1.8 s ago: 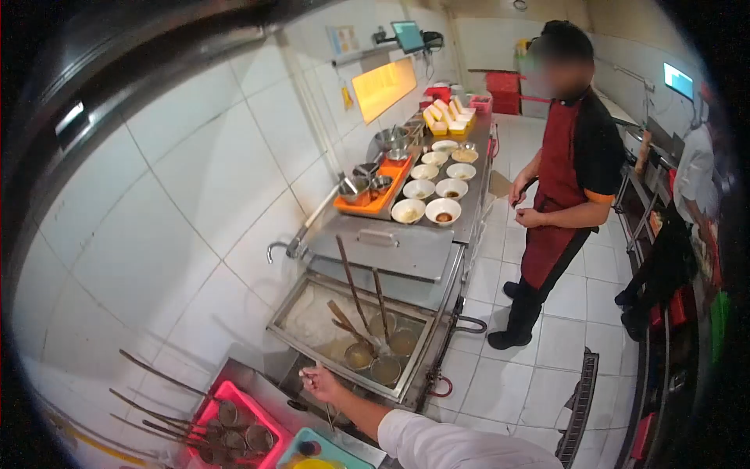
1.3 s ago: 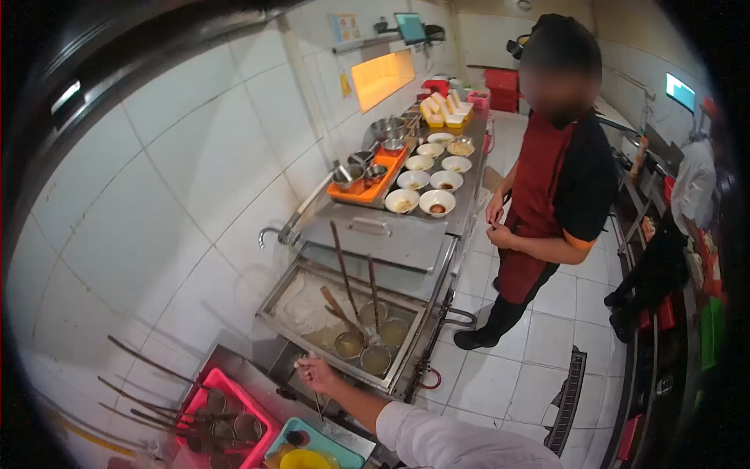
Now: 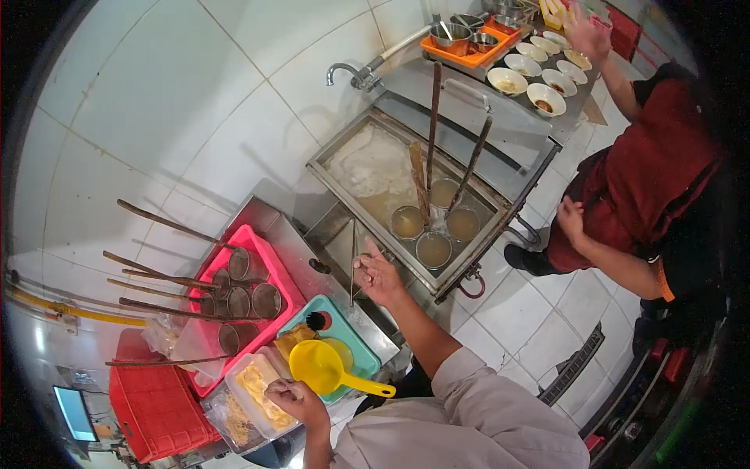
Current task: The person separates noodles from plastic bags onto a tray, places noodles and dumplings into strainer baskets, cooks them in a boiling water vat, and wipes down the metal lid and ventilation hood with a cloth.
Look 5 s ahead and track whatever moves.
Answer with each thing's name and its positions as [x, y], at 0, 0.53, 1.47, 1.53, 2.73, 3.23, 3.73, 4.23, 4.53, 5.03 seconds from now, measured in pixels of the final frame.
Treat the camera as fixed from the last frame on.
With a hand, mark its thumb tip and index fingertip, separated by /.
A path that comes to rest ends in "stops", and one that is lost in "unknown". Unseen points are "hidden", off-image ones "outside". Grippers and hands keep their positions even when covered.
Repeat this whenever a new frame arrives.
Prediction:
portion of yellow noodles: [237, 427] [237, 427] [237, 427] [237, 427] [228, 433] [211, 437] [230, 430] [205, 437] [220, 428] [200, 438]
portion of yellow noodles: hidden hidden hidden hidden [230, 415] [205, 425] [221, 421] [196, 425] [225, 415] [197, 422]
left hand: [292, 384]/[287, 385] [293, 383]/[288, 386] [291, 382]/[292, 383] [292, 385]/[290, 384] [219, 435]/[216, 436] [205, 440]/[200, 439] [228, 437]/[220, 430] [205, 443]/[198, 439] [227, 437]/[217, 430] [203, 447]/[196, 442]
right hand: [366, 259]/[366, 238] [378, 269]/[373, 244] [379, 277]/[387, 284] [392, 270]/[397, 275] [231, 415]/[228, 408] [203, 422]/[203, 419] [220, 420]/[216, 412] [195, 425]/[196, 421] [232, 421]/[223, 413] [203, 428]/[194, 418]

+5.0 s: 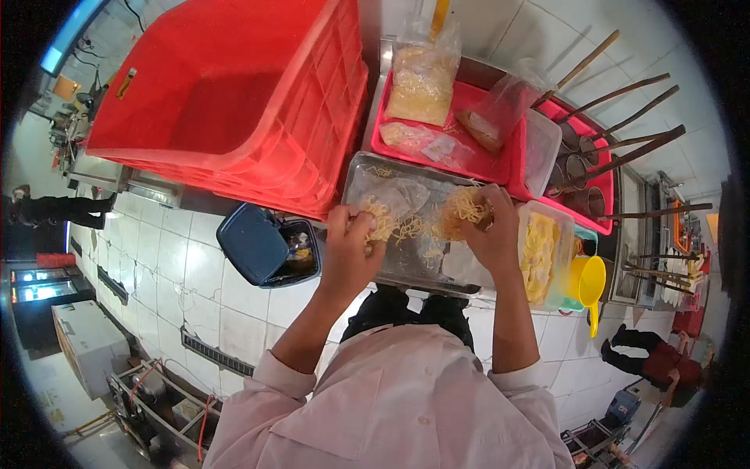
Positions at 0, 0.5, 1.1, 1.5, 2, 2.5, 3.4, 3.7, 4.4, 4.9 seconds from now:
portion of yellow noodles: [376, 220] [385, 234] [390, 228] [383, 236] [462, 240] [597, 134] [551, 183] stops
portion of yellow noodles: [464, 210] [424, 230] [422, 228] [463, 237] [627, 272] [603, 202] [586, 205] stops
yellow dumpling: hidden hidden hidden hidden hidden hidden hidden hidden [570, 241] [541, 270]
left hand: [375, 241]/[372, 223] [377, 250]/[381, 228] [389, 253]/[389, 225] [379, 242]/[383, 222] [458, 224]/[466, 213] [601, 123]/[598, 116] [565, 160]/[568, 152] [562, 169]/[561, 166] [592, 167]/[590, 167] [544, 251]/[544, 240]
right hand: [458, 225]/[472, 203] [430, 249]/[431, 224] [426, 247]/[430, 217] [491, 230]/[484, 217] [643, 272]/[641, 256] [620, 197]/[612, 195] [598, 201]/[601, 201] [584, 218]/[585, 217] [580, 243]/[586, 237] [550, 278]/[555, 268]

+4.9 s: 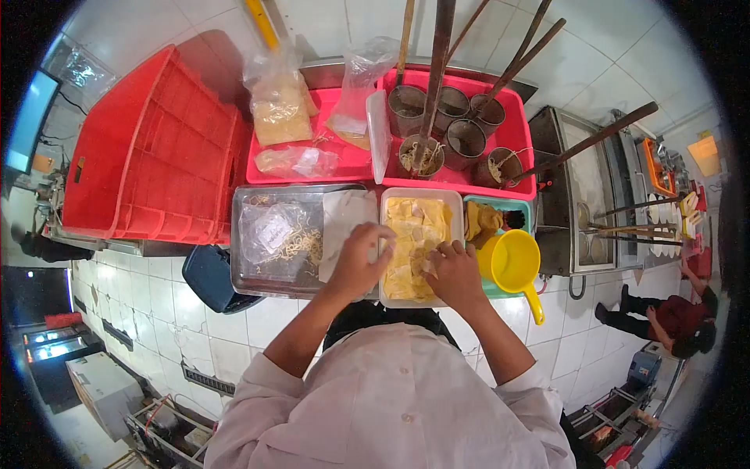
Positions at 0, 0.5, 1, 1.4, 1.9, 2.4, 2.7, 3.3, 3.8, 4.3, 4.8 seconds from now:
wooden-handled strainer basket: [421, 157] [421, 157] [421, 157] [421, 157] [421, 157] [461, 154] [482, 126] [494, 141] [465, 137] [456, 148] [470, 178]
wooden-handled strainer basket: [499, 168] [499, 168] [499, 168] [499, 168] [499, 168] [499, 168] [499, 168] [499, 168] [501, 168] [522, 171] [521, 180]
portion of yellow noodles: [495, 171] [495, 171] [495, 171] [495, 171] [495, 171] [495, 171] [495, 171] [495, 171] [495, 171] [518, 172] [516, 183]
yellow dumpling: hidden [426, 270] [403, 231] [435, 108] [438, 153] [495, 150] [531, 122] [538, 141] [498, 138] [473, 149] [509, 166]
yellow dumpling: [431, 260] [456, 275] [496, 261] [509, 170] [509, 170] hidden hidden hidden hidden hidden hidden
left hand: [391, 244]/[390, 231] [425, 282]/[426, 269] [410, 233]/[408, 222] [411, 113]/[417, 105] [423, 106]/[429, 113] [443, 100]/[435, 127] [472, 48]/[485, 93] [504, 39]/[508, 89] [476, 46]/[470, 86] [511, 43]/[494, 71] [548, 137]/[539, 114]
right hand: [429, 270]/[435, 257] [437, 280]/[444, 273] [501, 240]/[496, 238] [540, 154]/[538, 153] [517, 160]/[515, 155] [489, 139]/[482, 117] [470, 148]/[458, 115] [507, 110]/[494, 106] [536, 162]/[532, 147] [591, 126]/[580, 142] [576, 92]/[560, 105]

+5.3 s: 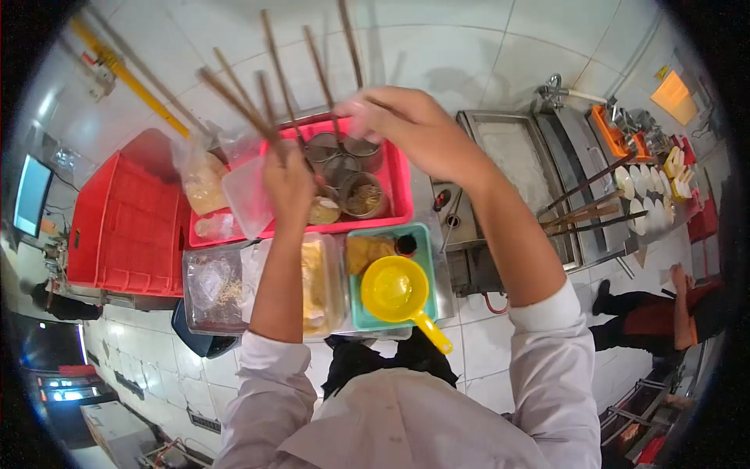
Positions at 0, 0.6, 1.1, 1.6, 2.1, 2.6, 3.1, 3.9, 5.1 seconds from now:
thin metal chopsticks: [455, 215] [465, 202] [469, 204] [565, 305] [653, 298] [637, 201] hidden hidden [586, 168]
wooden-handled strainer basket: [323, 210] [347, 185] [342, 198] [554, 291] [586, 186] [566, 171] [550, 174] stops
wooden-handled strainer basket: [362, 196] [373, 187] [373, 195] [533, 269] [587, 190] [563, 180] [554, 183] stops
portion of yellow noodles: [364, 199] [369, 190] [368, 195] [539, 279] [599, 196] [576, 183] [571, 185] hidden hidden
yellow dumpling: [325, 208] hidden hidden [604, 308] [572, 208] [561, 185] [555, 174] stops
yellow dumpling: hidden hidden hidden [488, 248] [531, 200] [545, 182] hidden hidden hidden
left hand: [294, 141]/[297, 146] [264, 117]/[271, 135] [195, 113]/[214, 157] outside/[502, 78] [591, 97]/[585, 125] [574, 127]/[567, 142] [576, 138]/[570, 147] [566, 120]/[555, 135] [560, 115]/[557, 134]
right hand: [367, 107]/[355, 120] [451, 233]/[453, 228] [461, 225]/[460, 220] [596, 326]/[580, 325] [662, 327]/[659, 313] [657, 213]/[649, 212] [581, 178]/[580, 181] [586, 184]/[581, 192] [602, 162]/[600, 174]

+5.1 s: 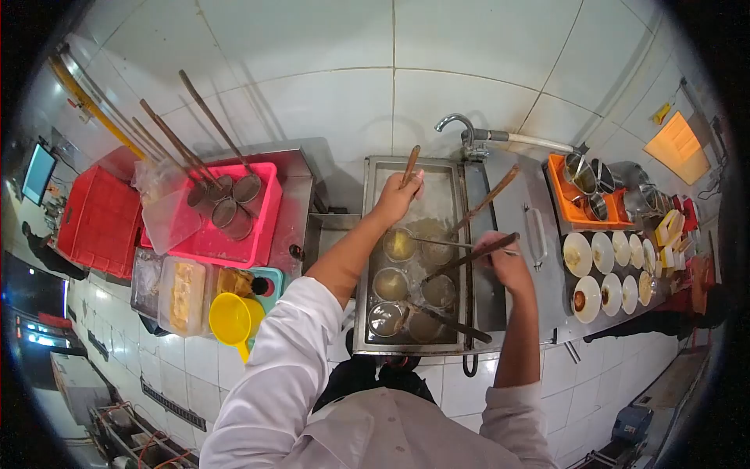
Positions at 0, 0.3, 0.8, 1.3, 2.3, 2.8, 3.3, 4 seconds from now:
thin metal chopsticks: [455, 244] [430, 238] [423, 247] [421, 239] [417, 242] hidden hidden hidden
left hand: [423, 172]/[418, 197] [427, 182]/[417, 207] [406, 178]/[401, 203] [408, 168]/[404, 197] [418, 193]/[409, 216] [409, 165]/[400, 188] [383, 185]/[382, 191] [404, 209]/[397, 203]
right hand: [484, 238]/[478, 253] [443, 231]/[436, 245] [438, 232]/[431, 246] [439, 228]/[432, 242] [434, 232]/[427, 245] [482, 252]/[475, 261] [471, 251]/[462, 258] [481, 257]/[469, 267]

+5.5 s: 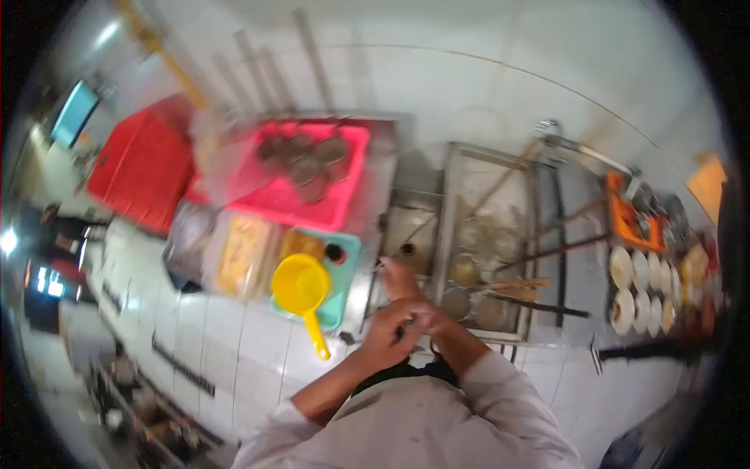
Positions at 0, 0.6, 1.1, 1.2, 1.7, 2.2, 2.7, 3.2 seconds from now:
yellow-brown cloth: [302, 245] [302, 245] [304, 243] [305, 241] [273, 225] [450, 342] [613, 297] [592, 234]
left hand: [424, 319]/[427, 314] [454, 357]/[455, 337] [292, 244]/[285, 237] [294, 248]/[289, 239] [265, 224]/[262, 221] [435, 349]/[429, 336] [454, 380]/[451, 372] [409, 384]/[403, 382]
right hand: [382, 275]/[383, 268] [486, 344]/[469, 346] [487, 373]/[466, 380] [478, 375]/[459, 382] [398, 349]/[390, 355] [462, 339]/[454, 316] [619, 301]/[625, 291] [594, 234]/[599, 229]

